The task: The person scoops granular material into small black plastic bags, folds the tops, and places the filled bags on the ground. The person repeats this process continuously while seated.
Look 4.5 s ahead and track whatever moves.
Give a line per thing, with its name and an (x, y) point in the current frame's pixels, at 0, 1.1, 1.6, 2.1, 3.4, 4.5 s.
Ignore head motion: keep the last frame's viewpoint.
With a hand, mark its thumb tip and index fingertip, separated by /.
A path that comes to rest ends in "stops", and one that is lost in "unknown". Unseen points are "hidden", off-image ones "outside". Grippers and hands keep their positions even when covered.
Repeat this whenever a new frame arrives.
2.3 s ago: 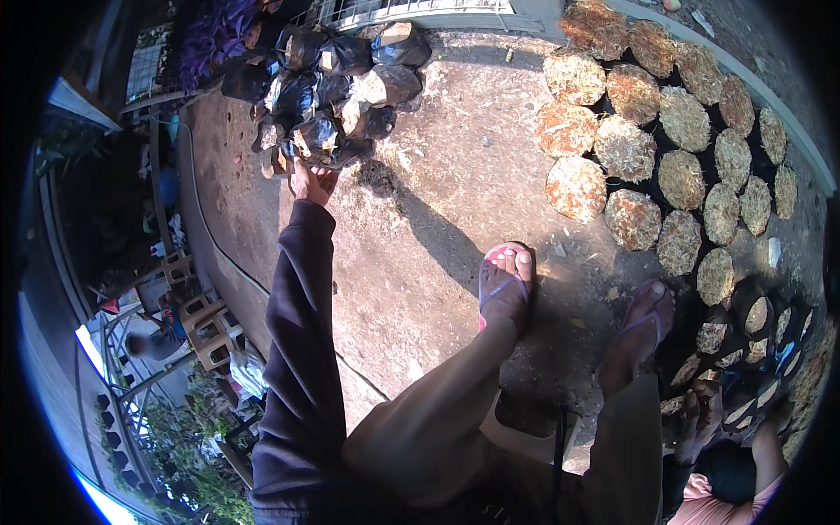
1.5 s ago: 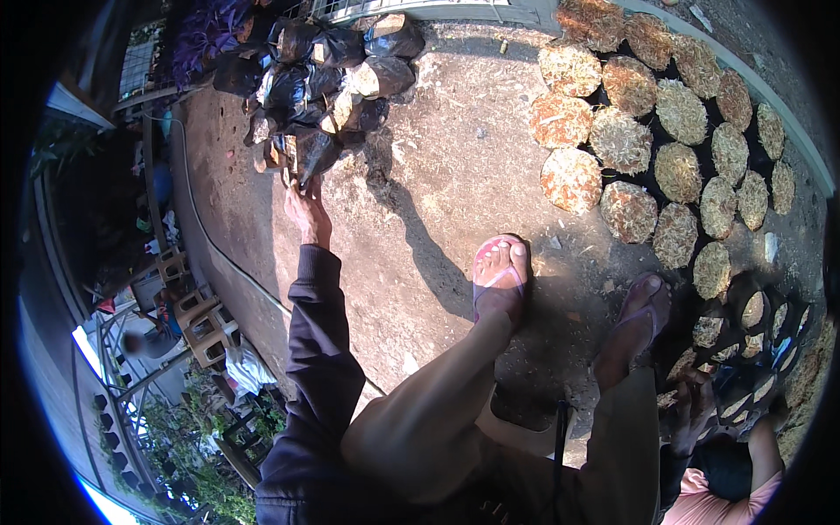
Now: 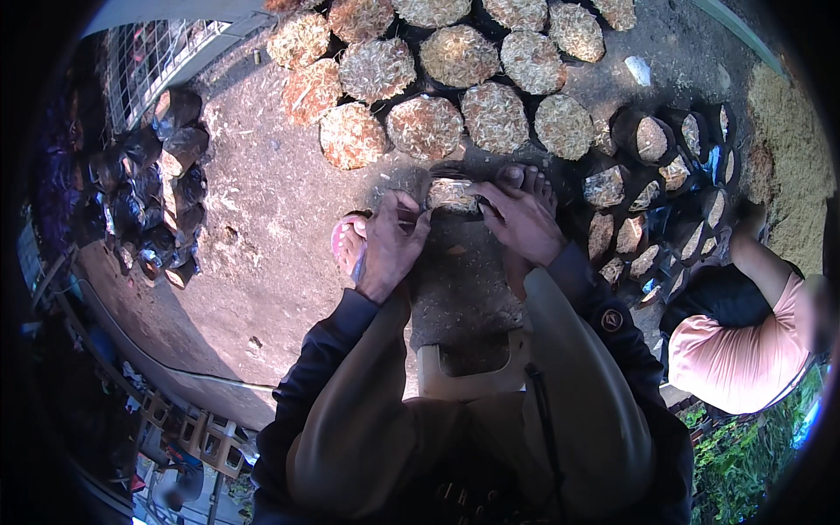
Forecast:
left hand: (427, 213)/(413, 210) (432, 219)/(429, 193) unknown
right hand: (485, 214)/(474, 191) (484, 229)/(455, 194) (487, 225)/(461, 194) (487, 224)/(465, 194) (486, 221)/(465, 195) (489, 205)/(483, 181)

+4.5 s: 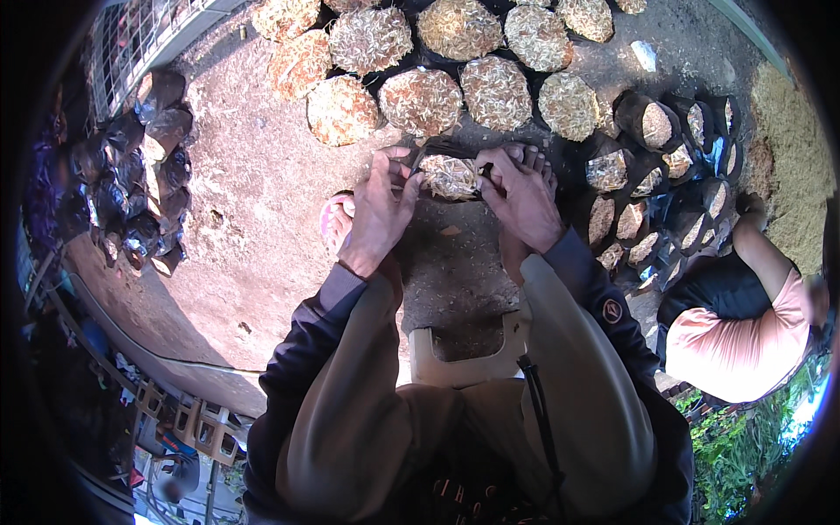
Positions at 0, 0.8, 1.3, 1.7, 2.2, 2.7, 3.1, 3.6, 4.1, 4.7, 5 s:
filled black plastic bag: (449, 173) (445, 179) (447, 177) (449, 176) (446, 176) (442, 176) (441, 176) (565, 183) (702, 180) (676, 175) (676, 175)
left hand: (419, 178)/(406, 154) (417, 182)/(427, 157) (419, 186)/(427, 155) (420, 186)/(425, 156) (421, 188)/(424, 154) (411, 189)/(415, 157) (413, 188)/(422, 155) (414, 198)/(405, 161) (407, 192)/(396, 160) (414, 189)/(403, 159) (403, 186)/(392, 159)
right hand: (486, 185)/(480, 160) (475, 213)/(445, 179) (480, 212)/(456, 180) (482, 195)/(462, 171) (479, 196)/(467, 166) (473, 196)/(459, 173) (482, 205)/(461, 192) (591, 230)/(582, 210) (706, 208)/(705, 199) (697, 207)/(704, 189) (708, 195)/(713, 180)

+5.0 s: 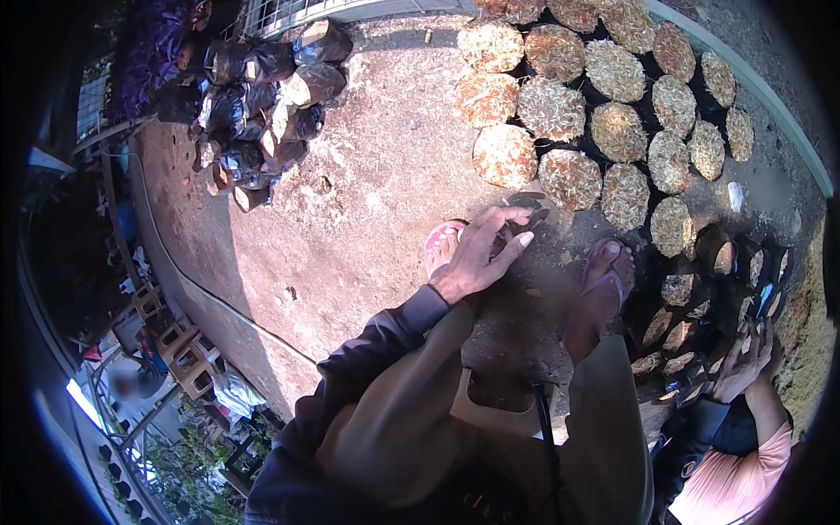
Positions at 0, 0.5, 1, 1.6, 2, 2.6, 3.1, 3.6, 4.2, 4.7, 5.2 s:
filled black plastic bag: (205, 150) (205, 150) (205, 150) (212, 145) (207, 149) (188, 169) (469, 243) (553, 258) (548, 255) stops
left hand: (524, 239)/(523, 213) (298, 178)/(297, 174) (213, 153)/(219, 153) (218, 155)/(217, 151) (212, 165)/(213, 163) (195, 193)/(198, 183) (431, 262)/(444, 239) (516, 264)/(533, 239) (513, 250)/(523, 221) (512, 243)/(522, 225) (513, 245)/(531, 228)
right hand: (745, 330)/(753, 318) (562, 314)/(561, 293) (575, 300)/(580, 277) (573, 291)/(579, 265) (576, 291)/(582, 266) (576, 290)/(582, 265) (561, 286)/(567, 261) (580, 266)/(582, 240) (560, 287)/(548, 250) (565, 278)/(555, 244) (557, 286)/(541, 245)

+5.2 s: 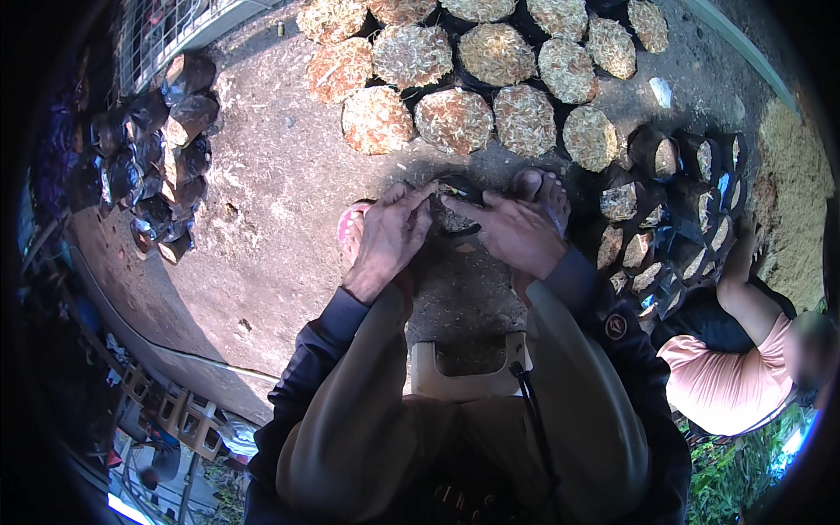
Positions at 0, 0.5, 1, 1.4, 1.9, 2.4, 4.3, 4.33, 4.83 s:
filled black plastic bag: (455, 206) (456, 202) (464, 204) (465, 203) (457, 208) (571, 239) hidden hidden hidden
left hand: (421, 209)/(435, 185) (420, 216)/(437, 192) (425, 217)/(439, 195) (430, 216)/(427, 185) (425, 219)/(424, 191) (446, 237)/(442, 192) (188, 216)/(193, 212) (178, 222)/(183, 220) (154, 214)/(151, 224)
right hand: (484, 236)/(452, 199) (492, 236)/(463, 204) (505, 220)/(495, 193) (501, 217)/(503, 179) (481, 217)/(471, 179) (604, 276)/(598, 226) (500, 249)/(495, 221) stops

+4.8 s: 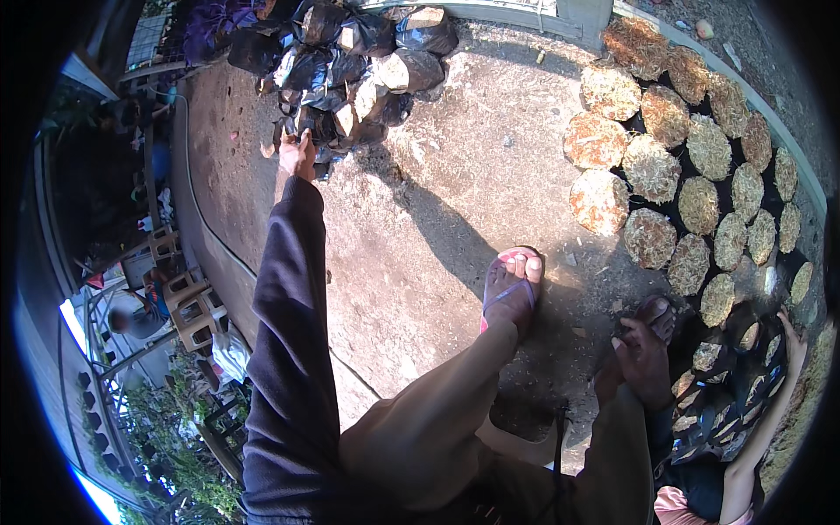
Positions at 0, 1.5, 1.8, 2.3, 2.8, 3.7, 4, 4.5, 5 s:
filled black plastic bag: (312, 127) (608, 300) (627, 299) (625, 307) (627, 303) stops
left hand: (307, 126)/(296, 132) (552, 295)/(553, 290) (581, 294)/(583, 287) (584, 300)/(586, 288) (586, 292)/(596, 280) (589, 291)/(603, 275) (589, 288)/(607, 271) (589, 299)/(610, 278) (589, 291)/(610, 270)
right hand: (618, 344)/(624, 323) (614, 330)/(627, 304) (624, 315)/(634, 290) (626, 317)/(630, 296) (633, 313)/(635, 294) (636, 308)/(641, 291) (639, 304)/(643, 292) (623, 316)/(636, 297) (625, 318)/(627, 295)

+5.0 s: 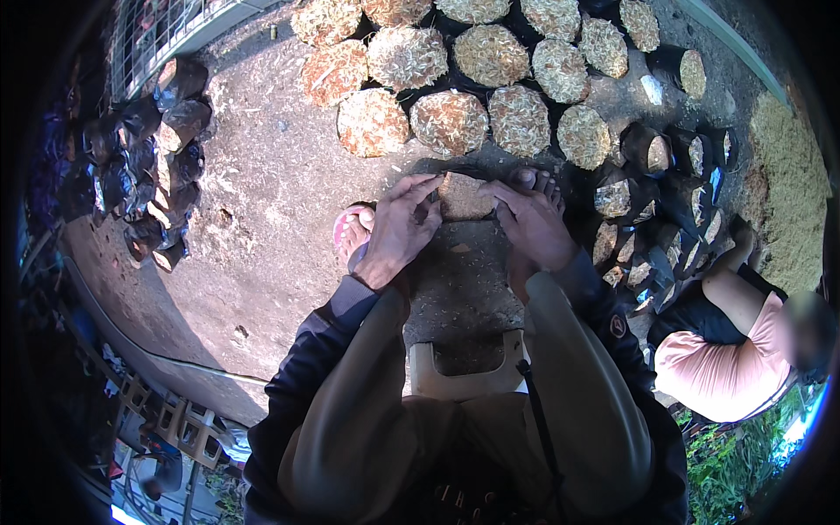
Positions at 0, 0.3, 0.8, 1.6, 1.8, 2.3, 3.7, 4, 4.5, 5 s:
filled black plastic bag: (466, 196) (464, 199) (464, 200) (576, 263) (620, 299) (639, 285) hidden hidden hidden hidden
filled black plastic bag: (102, 138) (102, 138) (102, 138) (102, 138) (102, 138) (102, 138) (102, 138) (102, 138) (104, 135) (92, 158)
left hand: (435, 209)/(443, 177) (435, 211)/(445, 178) (429, 213)/(438, 182) (436, 236)/(430, 201) (432, 236)/(430, 208) (426, 230)/(425, 205) (122, 144)/(138, 141) (121, 136)/(119, 157) (109, 142)/(111, 147) (97, 188)/(100, 186)
right hand: (497, 211)/(485, 188) (496, 221)/(474, 198) (499, 206)/(503, 176) (602, 285)/(598, 258) (642, 320)/(642, 298) (655, 303)/(655, 288) (492, 262)/(486, 230) stops

